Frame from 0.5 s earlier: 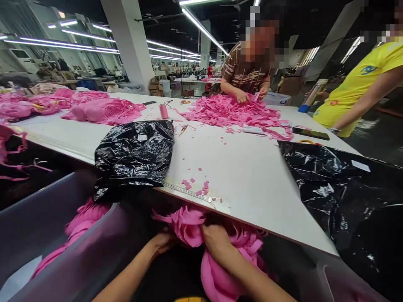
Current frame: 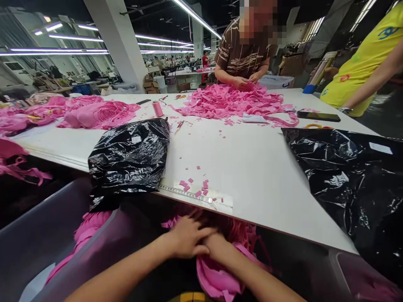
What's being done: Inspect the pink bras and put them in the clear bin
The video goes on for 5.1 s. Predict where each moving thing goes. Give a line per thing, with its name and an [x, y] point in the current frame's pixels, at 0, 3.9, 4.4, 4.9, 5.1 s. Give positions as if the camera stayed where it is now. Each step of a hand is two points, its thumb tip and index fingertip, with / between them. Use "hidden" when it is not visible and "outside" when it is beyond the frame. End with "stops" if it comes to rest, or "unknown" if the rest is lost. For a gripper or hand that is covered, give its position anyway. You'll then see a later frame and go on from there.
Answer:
nested stack of pink bras: [217, 250] [215, 239] [203, 227] [209, 243] [208, 237]
left hand: [206, 253]/[209, 235] [204, 221]/[203, 209] [190, 229]/[193, 223] [189, 248]/[200, 237] [196, 251]/[205, 237]

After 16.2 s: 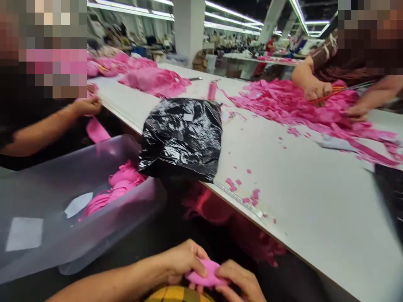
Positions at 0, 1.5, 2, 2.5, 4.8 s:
oval pink bra pad: [207, 273] [219, 222] hidden hidden hidden
left hand: [214, 276]/[215, 282] [210, 222]/[212, 222] [191, 198]/[197, 194] [198, 209]/[204, 200] [209, 207]/[210, 205]

